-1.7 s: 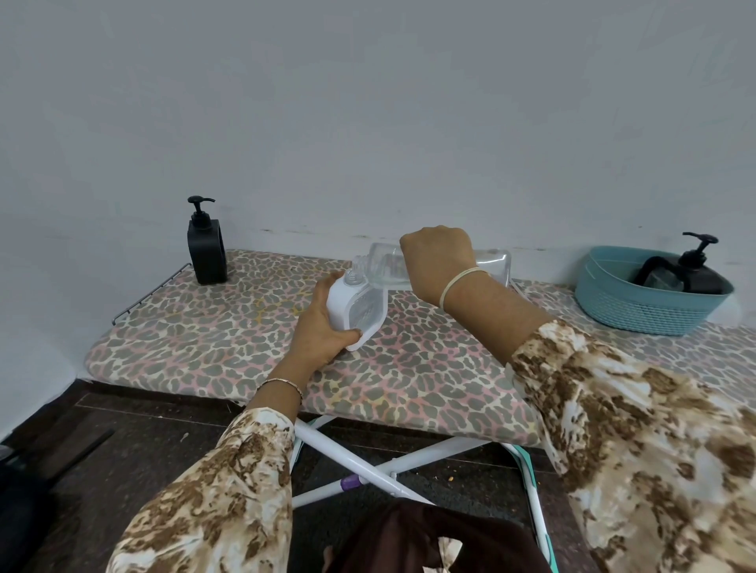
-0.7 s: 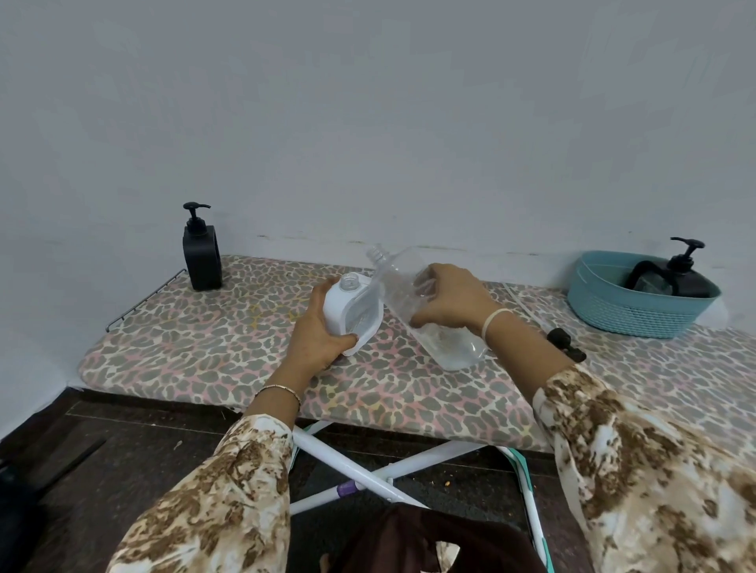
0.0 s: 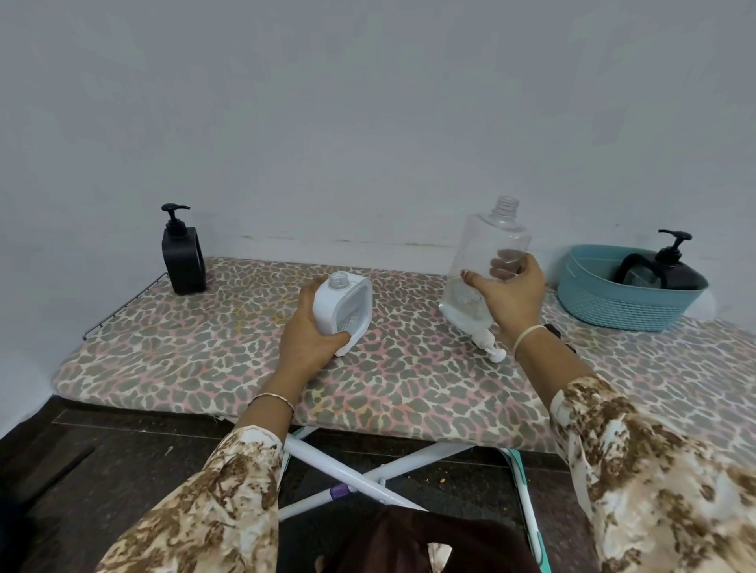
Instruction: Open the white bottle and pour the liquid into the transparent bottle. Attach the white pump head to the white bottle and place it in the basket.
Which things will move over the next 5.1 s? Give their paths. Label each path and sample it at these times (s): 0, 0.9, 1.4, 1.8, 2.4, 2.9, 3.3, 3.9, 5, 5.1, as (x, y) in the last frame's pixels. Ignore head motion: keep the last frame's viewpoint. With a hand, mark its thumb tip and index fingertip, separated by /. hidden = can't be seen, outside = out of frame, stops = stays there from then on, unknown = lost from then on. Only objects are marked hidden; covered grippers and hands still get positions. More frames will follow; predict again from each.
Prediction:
white square dispenser bottle: (343, 311) (358, 308) (354, 308) (354, 308) (355, 309) (354, 307) (355, 307) (357, 310) (360, 320) (360, 319)
large transparent bottle: (487, 268) (515, 280) (508, 280) stops
white pump head: (483, 339) (483, 339) (484, 338) (467, 324) (393, 328) (379, 331) (402, 297) (376, 204) (356, 273) (356, 272)
left hand: (349, 334)/(325, 278) (363, 332)/(339, 278) (367, 334)/(334, 298) (371, 333)/(335, 303) (365, 333)/(331, 302) (365, 334)/(333, 304) (366, 334)/(334, 305) (366, 337)/(339, 302) (365, 341)/(345, 305) (364, 341)/(344, 305)
right hand: (464, 270)/(498, 254) (486, 281)/(529, 267) (462, 344)/(506, 337) (468, 334)/(479, 321) (414, 344)/(403, 311) (388, 343)/(376, 318) (398, 309)/(408, 287) (369, 209)/(373, 209) (353, 270)/(374, 261) (357, 273)/(362, 257)

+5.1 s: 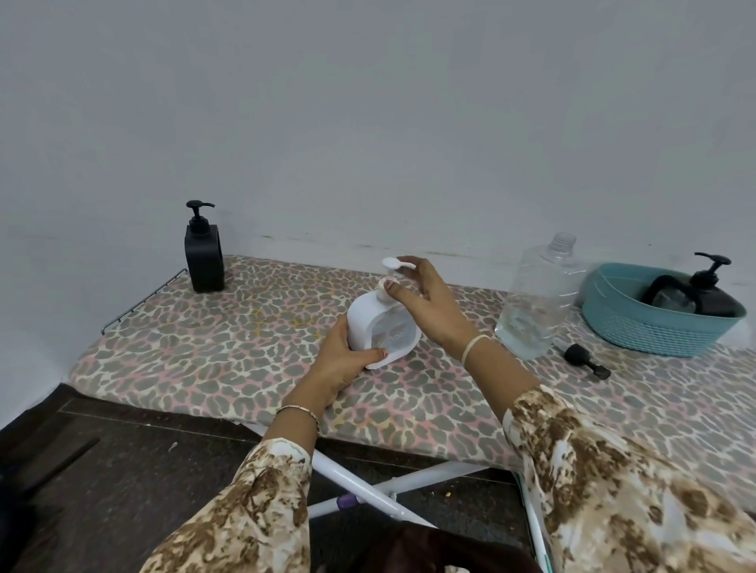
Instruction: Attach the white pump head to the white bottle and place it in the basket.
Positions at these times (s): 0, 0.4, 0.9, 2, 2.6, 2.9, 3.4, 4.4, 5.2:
white square dispenser bottle: (384, 328) (383, 328) (381, 329) (381, 329) (380, 329) (381, 330) (383, 327) (642, 328) (671, 280)
white pump head: (387, 282) (387, 282) (387, 281) (388, 281) (388, 281) (389, 281) (390, 279) (660, 265) (691, 238)
left hand: (387, 351)/(368, 313) (387, 351)/(366, 312) (386, 351)/(367, 312) (387, 352)/(368, 313) (392, 352)/(365, 313) (389, 352)/(366, 313) (392, 349)/(364, 311) (617, 378)/(583, 340) (646, 340)/(637, 283)
right hand: (386, 282)/(392, 266) (392, 288)/(389, 269) (377, 288)/(382, 276) (374, 287)/(382, 277) (373, 283)/(390, 276) (382, 285)/(390, 275) (379, 289)/(390, 275) (639, 309)/(643, 286) (667, 255)/(695, 252)

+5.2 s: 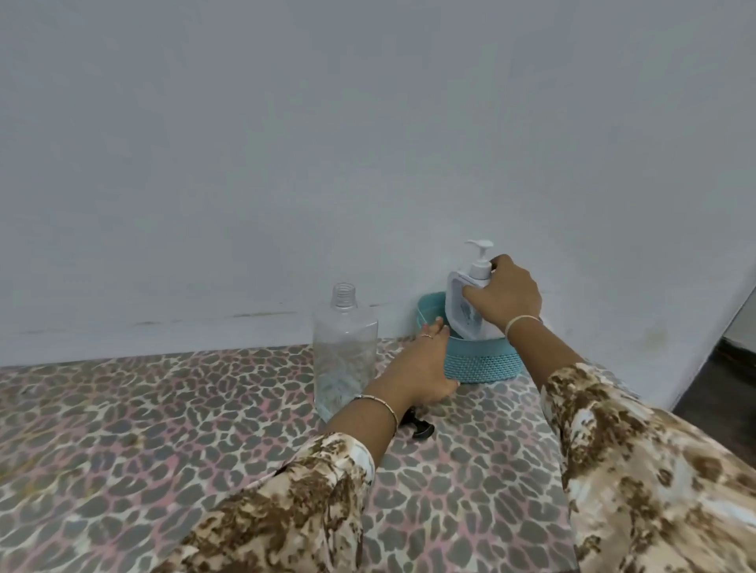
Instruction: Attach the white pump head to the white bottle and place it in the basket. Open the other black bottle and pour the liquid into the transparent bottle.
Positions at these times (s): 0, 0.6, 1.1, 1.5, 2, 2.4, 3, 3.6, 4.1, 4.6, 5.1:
white square dispenser bottle: (475, 307) (469, 322) stops
white pump head: (481, 262) (479, 291) stops
black square dispenser bottle: outside outside outside outside outside outside outside (85, 408) (174, 442) (190, 437) (189, 438)
black pump head: outside outside outside outside outside outside outside (61, 347) (176, 379) (181, 368) (174, 369)
left hand: (461, 379)/(445, 317) (443, 376)/(445, 318) (452, 389)/(440, 324) (356, 459)/(352, 414) (32, 517)/(15, 473) outside outside (69, 412)/(39, 385) (169, 448)/(153, 411) (193, 444)/(177, 389) (170, 457)/(177, 391)
right hand: (464, 282)/(489, 275) (461, 310)/(491, 298) (463, 322)/(487, 315) (382, 425)/(395, 407) (130, 505)/(148, 466) (46, 470)/(75, 431) (76, 431)/(81, 421) (92, 417)/(127, 376) (124, 403)/(160, 384) (120, 383)/(156, 384) (132, 394)/(119, 391)

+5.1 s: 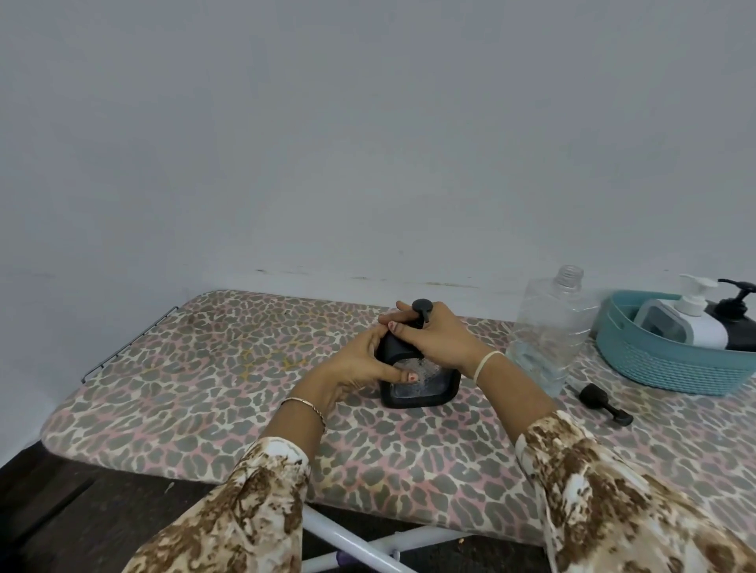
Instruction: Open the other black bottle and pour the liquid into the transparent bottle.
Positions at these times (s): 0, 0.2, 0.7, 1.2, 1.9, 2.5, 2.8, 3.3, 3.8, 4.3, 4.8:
left hand: (414, 379)/(411, 332) (414, 380)/(411, 339) (425, 379)/(405, 338) (418, 382)/(411, 335) (429, 379)/(394, 340) (419, 379)/(406, 342) stops
right hand: (390, 326)/(379, 323) (393, 331)/(379, 325) (392, 326)/(412, 330) (395, 326)/(393, 299) (402, 326)/(433, 328) (415, 341)/(418, 313) (397, 331)/(427, 324) (410, 343)/(422, 316) (413, 335)/(434, 308) (405, 333)/(424, 313) (415, 324)/(424, 320)

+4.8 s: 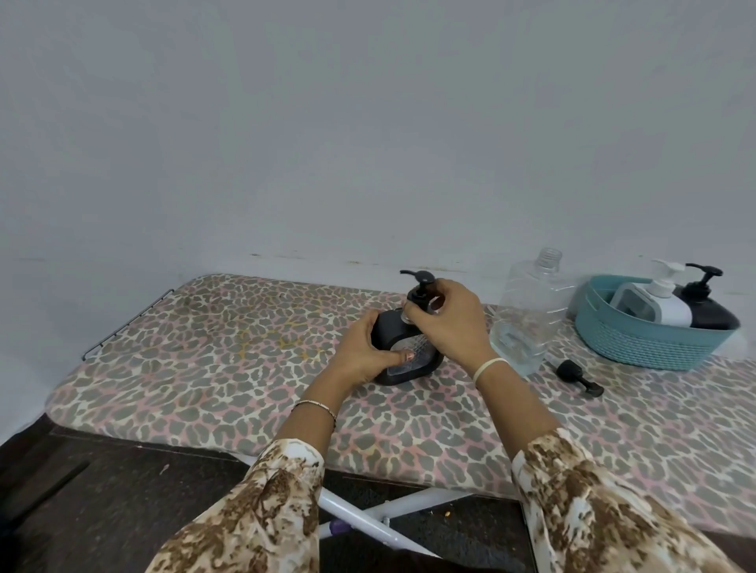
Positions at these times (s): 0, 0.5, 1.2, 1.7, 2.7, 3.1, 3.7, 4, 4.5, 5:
large transparent bottle: (533, 313) (533, 313) (533, 313) (533, 319) (491, 277) (444, 298) (450, 318) (449, 318) (450, 314) (452, 310)
black square dispenser bottle: (406, 347) (400, 342) (393, 343) (389, 341) (382, 338) (371, 335) stops
black pump head: (422, 289) (530, 287) (537, 395) (527, 395) (527, 395) hidden hidden hidden hidden hidden
left hand: (411, 357)/(396, 325) (407, 353)/(386, 325) (395, 351)/(374, 301) (395, 349)/(365, 304) (389, 351)/(359, 303) (377, 350)/(348, 302) (377, 352)/(351, 303) stops
right hand: (405, 302)/(413, 299) (518, 280)/(545, 262) (524, 404)/(539, 389) (506, 323)/(569, 304) (469, 286)/(497, 261) (439, 316)/(444, 263) (454, 330)/(436, 278) (453, 328)/(434, 277) (454, 323)/(428, 274) (458, 316)/(426, 274)

